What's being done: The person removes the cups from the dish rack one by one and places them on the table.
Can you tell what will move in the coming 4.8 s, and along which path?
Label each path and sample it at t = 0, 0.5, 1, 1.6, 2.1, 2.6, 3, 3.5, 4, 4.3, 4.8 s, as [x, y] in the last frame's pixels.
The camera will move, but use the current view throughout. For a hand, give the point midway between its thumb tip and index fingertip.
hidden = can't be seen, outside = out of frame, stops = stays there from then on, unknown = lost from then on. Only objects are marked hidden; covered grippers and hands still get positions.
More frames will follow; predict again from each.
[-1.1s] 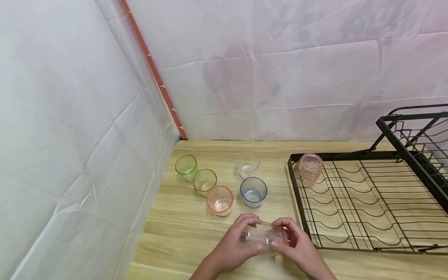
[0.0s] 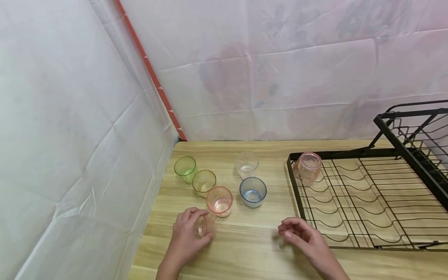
pink translucent cup: [204, 227] [199, 214] [198, 204] [199, 203] [200, 199] [201, 197] [201, 197] [199, 200] stops
pale pink translucent cup: [309, 168] [309, 168] [309, 168] [308, 168] [307, 166] [307, 167] [308, 170] [316, 174] [315, 192] [301, 208] [278, 229]
left hand: [217, 228] [212, 211] [212, 203] [212, 202] [214, 198] [216, 195] [217, 195] [214, 201] [209, 210] [217, 219] [256, 237]
right hand: [293, 232] [296, 227] [314, 201] [324, 162] [312, 162] [309, 164] [312, 169] [329, 169] [329, 187] [314, 205] [291, 226]

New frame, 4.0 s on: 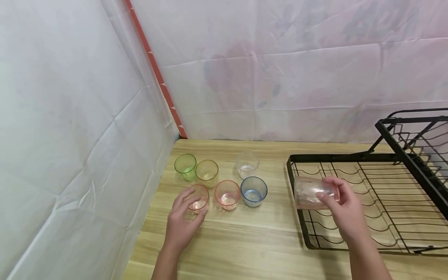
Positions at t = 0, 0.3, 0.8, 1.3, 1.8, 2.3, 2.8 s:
pale pink translucent cup: [314, 194] [300, 209] [276, 228] [263, 237] [252, 234] [244, 232] [243, 227]
left hand: [209, 207] [217, 216] [255, 236] [269, 242] [264, 233] stops
right hand: [328, 189] [313, 206] [290, 226] [276, 233] stops

